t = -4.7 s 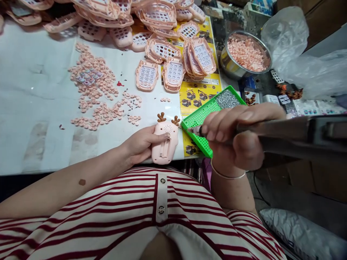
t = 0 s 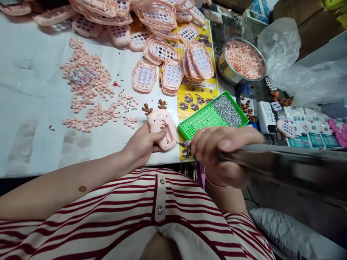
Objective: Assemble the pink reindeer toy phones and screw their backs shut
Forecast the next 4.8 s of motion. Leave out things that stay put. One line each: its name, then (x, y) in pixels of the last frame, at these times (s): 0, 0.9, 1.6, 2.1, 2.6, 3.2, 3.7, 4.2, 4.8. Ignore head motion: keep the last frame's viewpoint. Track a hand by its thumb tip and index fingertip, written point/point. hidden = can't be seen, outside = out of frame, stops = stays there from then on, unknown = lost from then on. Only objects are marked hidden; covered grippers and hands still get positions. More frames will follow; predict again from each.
electric screwdriver: (277, 166) hidden (267, 178) (257, 158) (306, 188) stops
pink reindeer toy phone: (162, 129) (161, 127) (160, 125) (160, 125) (139, 150) (105, 159) hidden hidden hidden
pink antlered phone body: outside outside outside outside outside outside outside outside (99, 145)
left hand: (170, 129)/(167, 120) (167, 126)/(166, 118) (169, 126)/(163, 119) (169, 127)/(164, 119) (131, 169)/(153, 139) (86, 193)/(108, 149) outside outside (62, 132)/(108, 133)

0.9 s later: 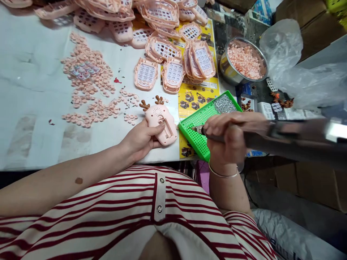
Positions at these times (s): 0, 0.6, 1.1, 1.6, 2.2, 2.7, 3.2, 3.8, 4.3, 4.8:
electric screwdriver: hidden (267, 176) (258, 156) (306, 186) stops
pink reindeer toy phone: (162, 124) (161, 123) (161, 122) (140, 145) (105, 154) hidden hidden hidden hidden hidden
pink antlered phone body: hidden hidden outside outside outside outside outside (93, 141) (72, 127) (69, 144)
pink keypad front shell: (146, 74) (146, 74) (146, 74) (146, 74) (146, 74) (146, 74) (146, 74) (146, 74) (142, 78) (110, 130)
left hand: (168, 124)/(167, 116) (169, 124)/(164, 116) (170, 124)/(164, 117) (132, 163)/(154, 135) (85, 187)/(108, 143) outside outside (62, 125)/(108, 128) (6, 91)/(93, 106) outside/(98, 121)

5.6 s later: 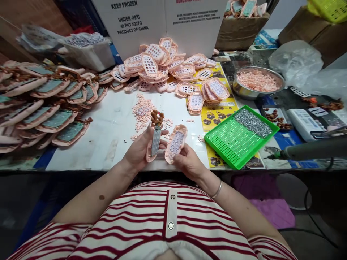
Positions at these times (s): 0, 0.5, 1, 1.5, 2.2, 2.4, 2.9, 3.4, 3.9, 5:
electric screwdriver: (313, 150) (313, 150) (313, 150) (313, 150) (313, 150) (313, 150) (313, 150) (313, 150) (313, 150) (345, 176)
pink antlered phone body: (155, 142) (163, 140) (165, 147) (165, 149) (182, 138) (181, 136) (176, 133) (181, 135) (154, 130) (189, 149)
pink keypad front shell: (176, 144) (167, 141) (169, 149) (166, 150) (183, 140) (182, 138) (179, 136) (183, 137) hidden hidden
left hand: (151, 124)/(166, 130) (168, 140)/(169, 128) (164, 140)/(172, 131) (167, 145)/(166, 138) (179, 142)/(178, 130) (180, 144)/(178, 130) (180, 145)/(175, 126) (179, 141)/(180, 135) (144, 121)/(158, 116) (190, 148)/(194, 137)
right hand: (171, 156)/(169, 141) (156, 160)/(164, 133) (161, 168)/(159, 148) (164, 159)/(164, 153) (185, 141)/(184, 134) (186, 138)/(185, 131) (183, 133)/(179, 128) (187, 136)/(182, 129) (155, 147)/(162, 132) (312, 183)/(280, 156)

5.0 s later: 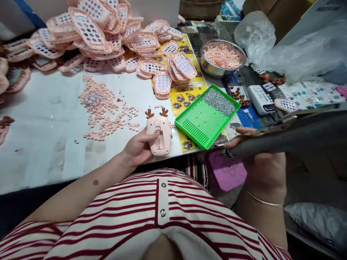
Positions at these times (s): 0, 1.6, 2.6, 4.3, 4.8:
electric screwdriver: (287, 139) (194, 76) (190, 77) (177, 74) (186, 60)
pink antlered phone body: (159, 134) (161, 139) (161, 141) (160, 143) (159, 144)
left hand: (160, 134)/(164, 120) (167, 134)/(168, 129) (168, 135)/(170, 129) (170, 136)/(171, 133) (172, 139)/(175, 135)
right hand: (263, 150)/(240, 128) (183, 112)/(183, 99) (174, 121)/(175, 112) (151, 118)/(156, 109) unknown

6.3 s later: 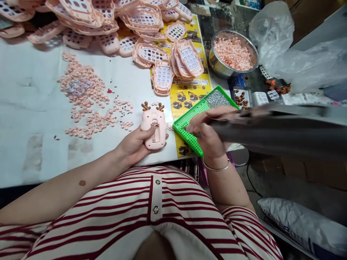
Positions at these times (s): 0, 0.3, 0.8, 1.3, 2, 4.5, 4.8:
electric screwdriver: (277, 130) (245, 152) (237, 142) (235, 159) (249, 108) (230, 224) (230, 224)
pink antlered phone body: (155, 129) (154, 126) (154, 126) (156, 127) (155, 128) (139, 147) (128, 144)
left hand: (160, 126)/(161, 120) (159, 122)/(161, 116) (160, 123)/(159, 118) (160, 124)/(161, 119) (159, 125)/(162, 119) (127, 155)/(146, 135) (117, 161)/(127, 137)
right hand: (201, 128)/(211, 113) (179, 155)/(193, 134) (170, 146)/(177, 134) (168, 158)/(173, 145) (192, 115)/(191, 107) unknown

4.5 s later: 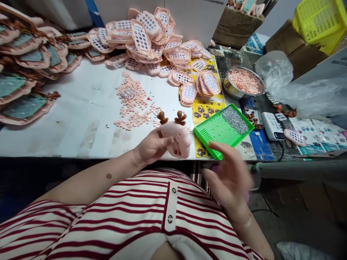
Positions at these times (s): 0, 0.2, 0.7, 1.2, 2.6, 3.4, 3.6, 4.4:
pink antlered phone body: (176, 139) (166, 136) (149, 143) (57, 196) hidden hidden hidden hidden
pink antlered phone body: hidden hidden hidden hidden outside (141, 126) (138, 119) (132, 112)
pink keypad front shell: (188, 94) (188, 94) (188, 94) (188, 94) (188, 94) (188, 94) (188, 86) hidden
left hand: (176, 137)/(182, 130) (167, 142)/(169, 130) (149, 149)/(151, 134) (49, 151)/(51, 137) (3, 38)/outside (131, 104)/(154, 116) (123, 97)/(151, 109) (118, 97)/(139, 97)

